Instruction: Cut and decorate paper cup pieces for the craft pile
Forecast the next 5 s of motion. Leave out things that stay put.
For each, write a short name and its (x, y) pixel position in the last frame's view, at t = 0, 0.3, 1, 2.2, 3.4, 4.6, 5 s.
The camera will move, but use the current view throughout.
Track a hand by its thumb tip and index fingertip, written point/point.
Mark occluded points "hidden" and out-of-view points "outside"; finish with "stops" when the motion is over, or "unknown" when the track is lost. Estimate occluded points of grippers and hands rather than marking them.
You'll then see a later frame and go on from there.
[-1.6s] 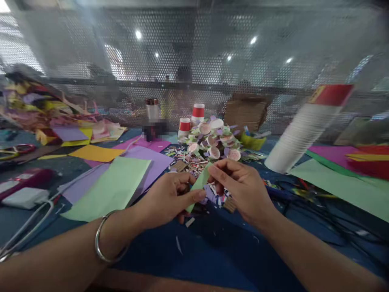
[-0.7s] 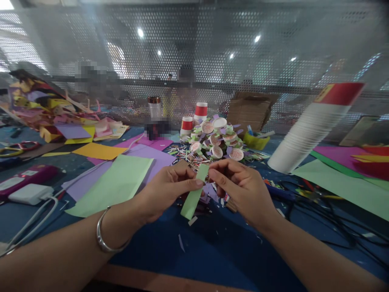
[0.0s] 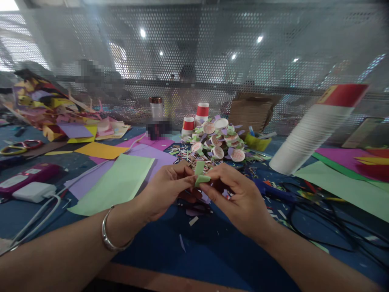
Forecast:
light green paper strip: (201, 174) (202, 176) (203, 178) (204, 174) (203, 176) (198, 181) (198, 182)
left hand: (208, 180)/(197, 184) (205, 183)/(198, 188) (204, 189)/(196, 191) (205, 186)/(199, 183) (199, 186)/(195, 181) (203, 171)/(197, 174) (204, 173)/(200, 179)
right hand: (204, 185)/(200, 185) (203, 183)/(205, 186) (201, 187)/(208, 181) (203, 183)/(211, 178) (205, 174)/(206, 171) (202, 177)/(203, 175) (203, 178)/(204, 175)

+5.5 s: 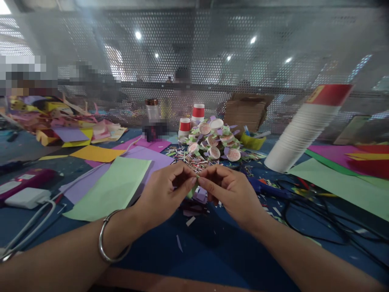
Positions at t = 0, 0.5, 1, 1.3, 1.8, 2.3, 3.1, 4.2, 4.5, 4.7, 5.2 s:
light green paper strip: (192, 189) (198, 180) (198, 181) (198, 178) (197, 174) (191, 175) (194, 182) (193, 184) (195, 182) (190, 174) (179, 155)
black thread snips: (193, 208) (193, 208) (193, 208) (193, 208) (193, 208) (193, 208) (193, 208) (193, 208) (193, 208) (193, 208) (184, 205)
left hand: (194, 178)/(195, 181) (200, 187)/(202, 171) (201, 192)/(199, 176) (198, 188)/(197, 176) (193, 168)/(194, 170) (197, 173)/(192, 167) (196, 180)/(199, 177) (192, 188)/(199, 163) (195, 187)/(196, 186) (197, 187)/(195, 189) (180, 156)/(178, 157)
right hand: (194, 181)/(199, 181) (197, 177)/(204, 182) (202, 173)/(206, 180) (204, 170)/(204, 176) (205, 178)/(205, 179) (197, 188)/(193, 190) (200, 181)/(199, 186) (199, 186)/(197, 186) (199, 184)/(199, 185) (197, 182)/(198, 186) (187, 211)/(186, 209)

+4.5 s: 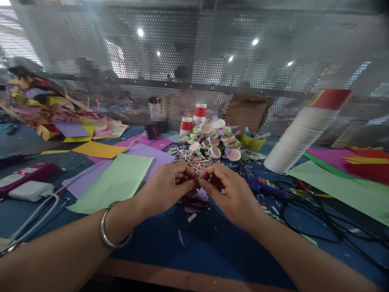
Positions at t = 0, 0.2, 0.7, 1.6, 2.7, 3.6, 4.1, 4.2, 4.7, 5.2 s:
light green paper strip: (198, 179) (193, 171) (183, 153) hidden (187, 157) (189, 158) (195, 167) (195, 168) (197, 169) (189, 158)
black thread snips: (194, 204) (194, 204) (186, 201) (195, 173) (206, 172) (207, 172) (207, 176) (207, 176) (207, 173) (208, 171)
left hand: (198, 184)/(198, 183) (199, 184)/(197, 186) (184, 153)/(181, 154) (175, 148)/(172, 149) (191, 159)/(184, 161) (193, 160)/(186, 162) (201, 169)/(194, 170) (201, 169)/(194, 171) (201, 170)/(195, 173) (193, 161)/(187, 163)
right hand: (201, 181)/(201, 183) (199, 180)/(200, 183) (189, 208)/(188, 206) (201, 177)/(201, 183) (206, 165)/(206, 180) (207, 166)/(212, 182) (204, 168)/(212, 185) (204, 168)/(210, 184) (206, 167)/(211, 182) (208, 166)/(211, 182)

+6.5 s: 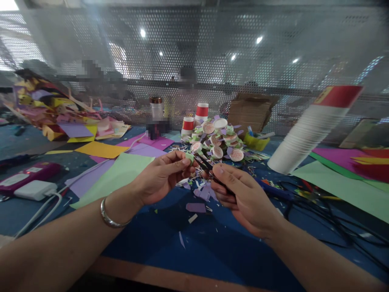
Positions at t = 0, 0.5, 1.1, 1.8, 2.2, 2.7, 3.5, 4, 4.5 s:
light green paper strip: (190, 158) (196, 167) (196, 167) (197, 170) (199, 182) (196, 181) (199, 172) (191, 163) (191, 164)
left hand: (194, 160)/(188, 162) (200, 168)/(196, 170) (202, 169)/(195, 173) (201, 172)/(195, 175) (196, 183)/(195, 185) (201, 188)/(196, 185) (204, 174)/(196, 175) (195, 167)/(191, 168) (196, 167)/(190, 167)
right hand: (211, 165)/(217, 184) (207, 169)/(215, 186) (207, 169)/(207, 187) (206, 168)/(211, 188) (203, 173)/(209, 177) (197, 184)/(203, 186) (202, 177)/(203, 182) (212, 166)/(206, 190) (212, 168)/(207, 193)

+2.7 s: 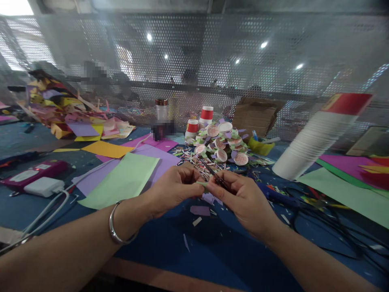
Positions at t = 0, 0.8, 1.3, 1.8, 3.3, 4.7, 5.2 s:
light green paper strip: (202, 184) (206, 175) (197, 166) (198, 166) (204, 179) (208, 177) (205, 173)
black thread snips: (216, 176) (220, 174) (213, 174) (213, 175) (213, 185) (220, 174) (218, 172)
left hand: (207, 191)/(201, 188) (211, 177)/(202, 178) (202, 170)/(197, 171) (203, 170)/(196, 170) (204, 183)/(200, 184) (209, 185)/(201, 184) (210, 175)/(200, 178)
right hand: (204, 187)/(209, 190) (208, 180)/(209, 186) (219, 169)/(212, 193) (220, 171)/(213, 196) (213, 174)/(214, 202) (207, 178)/(210, 186) (212, 175)/(219, 195)

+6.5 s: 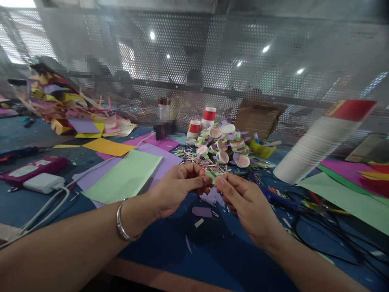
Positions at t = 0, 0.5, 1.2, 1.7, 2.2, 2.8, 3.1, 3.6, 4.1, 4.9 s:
left hand: (217, 179)/(205, 179) (217, 177)/(204, 178) (211, 191)/(206, 188) (221, 183)/(209, 186) (207, 172)/(199, 175) (212, 177)/(202, 178) (211, 178)/(201, 177) (213, 176)/(201, 178) (215, 184)/(208, 184) (216, 189)/(206, 184)
right hand: (215, 178)/(221, 196) (216, 177)/(224, 197) (209, 184)/(212, 186) (213, 184)/(216, 183) (215, 176)/(212, 186) (215, 179)/(216, 193) (216, 179)/(219, 197) (219, 173)/(219, 187) (212, 181)/(211, 187) (212, 185)/(213, 190)

